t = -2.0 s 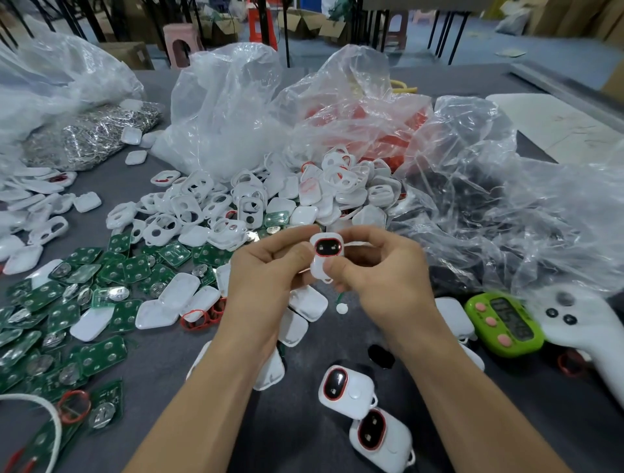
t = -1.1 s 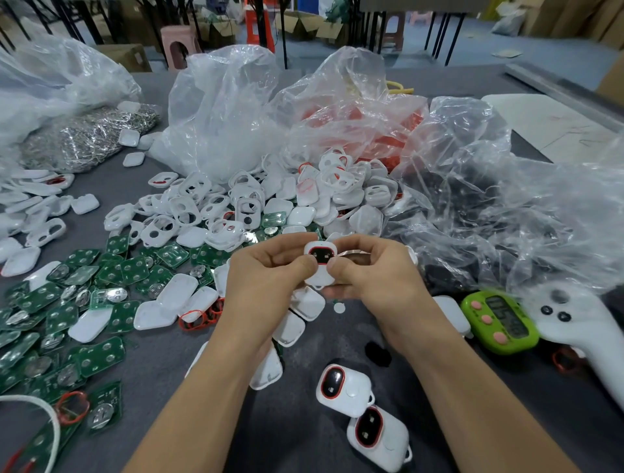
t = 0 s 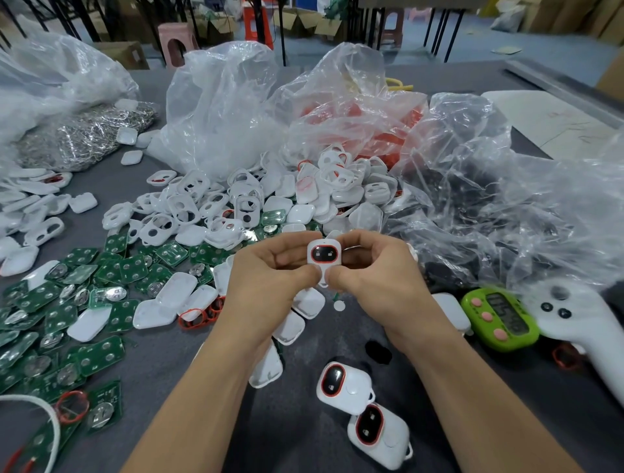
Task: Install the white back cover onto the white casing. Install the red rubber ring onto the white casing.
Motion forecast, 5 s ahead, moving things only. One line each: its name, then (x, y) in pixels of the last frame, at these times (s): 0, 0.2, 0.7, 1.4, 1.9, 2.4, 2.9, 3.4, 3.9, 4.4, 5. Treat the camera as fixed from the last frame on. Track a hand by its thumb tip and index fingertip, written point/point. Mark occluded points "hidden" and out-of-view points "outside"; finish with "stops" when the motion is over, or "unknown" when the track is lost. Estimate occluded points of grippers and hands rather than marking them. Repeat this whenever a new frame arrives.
assembled white casing with back cover: (324, 259) (329, 260) (326, 260) (330, 265) (329, 256) (325, 263) (328, 270) (346, 357) (346, 357) (374, 343) hidden
left hand: (319, 275)/(326, 240) (328, 271)/(335, 237) (319, 259)/(324, 235) (325, 266)/(329, 244) (321, 257)/(322, 243) (320, 260)/(324, 253) (323, 267)/(333, 258) (262, 246)/(277, 239) (289, 258)/(288, 232) (284, 253)/(285, 234) (240, 249)/(232, 222)
right hand: (325, 274)/(323, 250) (330, 280)/(323, 250) (333, 255)/(326, 252) (335, 255)/(325, 241) (332, 257)/(328, 244) (330, 265)/(322, 251) (333, 272)/(321, 253) (410, 339)/(362, 326) (346, 248)/(337, 229) (371, 360)/(345, 341) (335, 229)/(317, 195)

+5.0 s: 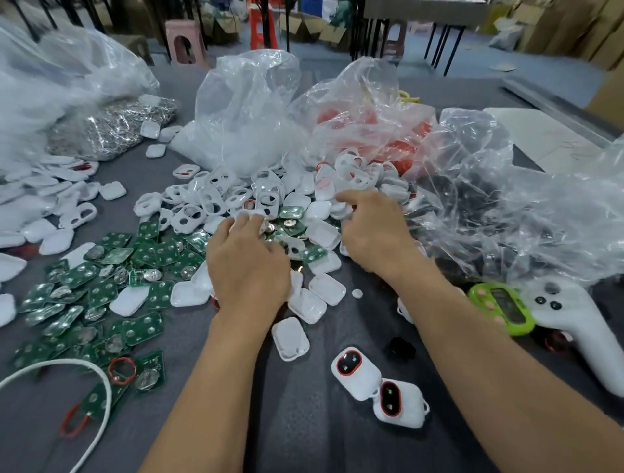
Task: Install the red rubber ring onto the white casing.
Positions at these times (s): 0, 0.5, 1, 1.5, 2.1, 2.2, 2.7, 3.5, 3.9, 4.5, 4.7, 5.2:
white casing front shell: hidden hidden (270, 194) (315, 227) (318, 230) (320, 238) (330, 219) (228, 235) (168, 260) (291, 294) (313, 300) (328, 290)
red rubber ring: hidden hidden hidden hidden hidden hidden hidden hidden hidden (330, 269) (332, 274) (336, 286)
left hand: (268, 238)/(260, 214) (281, 235)/(287, 230) (263, 243)/(267, 204) (304, 221)/(302, 220) (319, 229)/(326, 216) (324, 236)/(337, 220) (342, 228)/(333, 199) (227, 205)/(226, 201) (184, 252)/(173, 241) (298, 303)/(305, 261) (316, 313)/(315, 261) (332, 303)/(332, 272)
right hand: (353, 224)/(337, 193) (304, 202)/(274, 188) (278, 205)/(278, 189) (319, 239)/(318, 242) (338, 227)/(335, 229) (329, 228)/(328, 235) (346, 229)/(346, 244) (323, 274)/(312, 273) (250, 275)/(243, 279) (323, 289)/(326, 278) (325, 297)/(336, 269) (342, 290)/(338, 282)

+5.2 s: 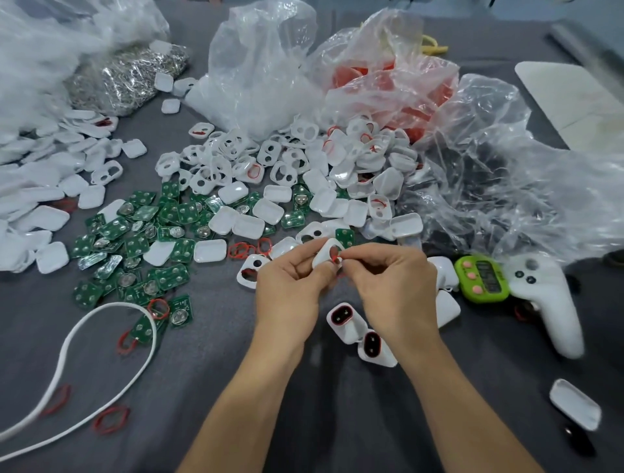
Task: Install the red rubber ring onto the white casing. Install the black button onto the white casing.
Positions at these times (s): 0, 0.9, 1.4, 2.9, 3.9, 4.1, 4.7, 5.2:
white casing front shell: (329, 257) (335, 259) (342, 288) (345, 276) (311, 230) (303, 231) (311, 238) (333, 250)
red rubber ring: (335, 255) (344, 257) (350, 285) (355, 277) (310, 221) (304, 222) (308, 229) (333, 241)
left hand: (332, 268)/(333, 242) (338, 267)/(343, 242) (345, 294)/(356, 276) (350, 271)/(358, 255) (313, 226)/(317, 227) (308, 230)/(311, 224) (314, 238)/(315, 229) (336, 248)/(342, 236)
right hand: (341, 257)/(337, 251) (337, 256)/(340, 228) (346, 305)/(345, 265) (354, 274)/(351, 261) (466, 184)/(449, 177) (467, 203)/(459, 199) (403, 210)/(394, 212) (393, 245)/(389, 230)

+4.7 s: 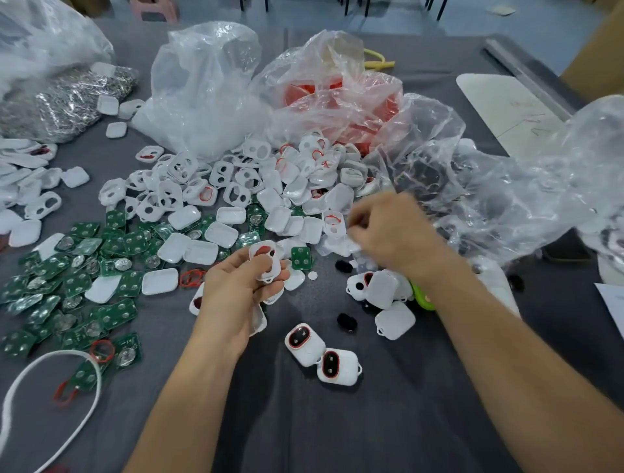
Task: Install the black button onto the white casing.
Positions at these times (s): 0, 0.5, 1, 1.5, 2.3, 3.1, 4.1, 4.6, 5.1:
white casing front shell: (265, 260) (287, 271) (299, 269) (304, 266) (308, 288) (305, 296) (297, 291) (277, 284) (252, 284)
red rubber ring: (262, 252) (285, 262) (298, 262) (304, 264) hidden hidden (295, 282) (270, 281) (242, 282)
black oval button: hidden (334, 259) (332, 261) (305, 265) (303, 280) (303, 288) (295, 282) (270, 281) (242, 282)
left hand: (269, 259)/(269, 251) (290, 269)/(293, 257) (302, 274)/(311, 255) (309, 278)/(316, 257) (300, 287)/(315, 273) (296, 290)/(316, 278) (290, 281)/(308, 270) (293, 303)/(284, 262) (262, 314)/(258, 262)
right hand: (355, 225)/(347, 227) (339, 265)/(336, 250) (333, 256)/(329, 258) (316, 254)/(311, 260) (309, 270)/(316, 285) (312, 279)/(316, 297) (297, 289)/(292, 284) (301, 259)/(304, 268) (307, 270)/(309, 269)

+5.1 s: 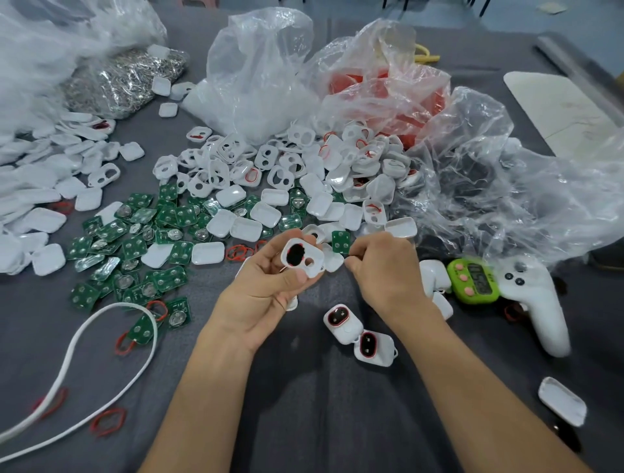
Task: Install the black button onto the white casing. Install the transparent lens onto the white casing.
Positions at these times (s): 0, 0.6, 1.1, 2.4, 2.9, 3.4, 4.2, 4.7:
white casing front shell: (303, 257) (313, 261) (334, 261) (335, 264) (343, 265) (342, 266) (269, 247) (278, 252)
red rubber ring: (294, 255) (306, 259) (328, 262) (328, 265) (336, 265) (335, 265) (261, 245) (270, 248)
black oval button: (294, 255) (306, 259) (328, 262) (328, 265) (336, 265) (335, 265) (261, 245) (270, 248)
small round white button: hidden (354, 260) hidden hidden hidden hidden (278, 250) (287, 255)
left hand: (314, 284)/(308, 238) (324, 286)/(316, 243) (349, 281)/(330, 250) (355, 280)/(333, 249) (365, 292)/(343, 247) (357, 287)/(347, 246) (272, 258)/(265, 229) (277, 258)/(280, 235)
right hand: (345, 254)/(347, 253) (361, 253)/(355, 255) (347, 255)/(341, 260) (343, 255)/(352, 263) (356, 266)/(361, 265) (348, 260)/(358, 263) (368, 228)/(353, 220) (394, 215)/(387, 201)

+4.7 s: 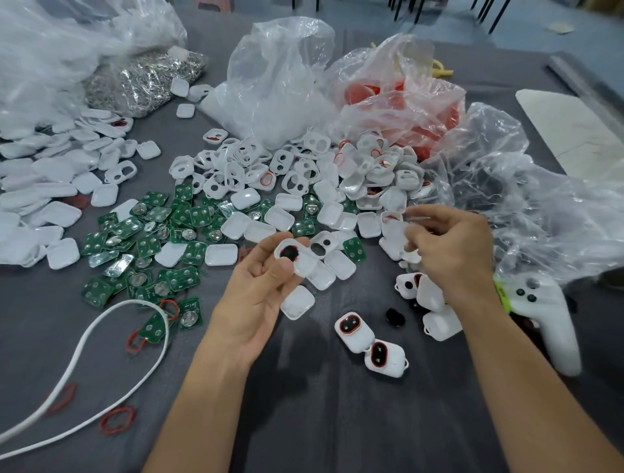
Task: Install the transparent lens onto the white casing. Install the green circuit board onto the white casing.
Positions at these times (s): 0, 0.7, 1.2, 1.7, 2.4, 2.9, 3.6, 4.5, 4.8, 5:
white casing front shell: (296, 257) (356, 286) (352, 280) (353, 277) (320, 281) (327, 288) (347, 288) (353, 289) stops
black oval button: (289, 254) (352, 277) (349, 271) (352, 271) (316, 272) (324, 279) (341, 281) hidden hidden hidden
transparent lens: (398, 230) (356, 283) (352, 278) (353, 274) (319, 278) (327, 286) (346, 286) hidden hidden hidden
green circuit board: (354, 250) (354, 250) (354, 250) (354, 250) (351, 246) (412, 258) (380, 276) (355, 287) stops
left hand: (298, 263)/(297, 241) (355, 280)/(359, 261) (358, 281)/(360, 258) (364, 288)/(364, 259) (322, 276)/(332, 258) (328, 281)/(340, 269) (336, 295)/(352, 265) (352, 301)/(359, 267) (355, 303)/(359, 267) (356, 301)/(364, 268)
right hand: (409, 225)/(404, 212) (374, 287)/(373, 282) (366, 289)/(367, 282) (351, 282)/(358, 284) (352, 245)/(357, 241) (426, 242)/(408, 253) (383, 280)/(392, 274) (362, 281)/(364, 275) (359, 280)/(363, 283) (362, 285)/(364, 283)

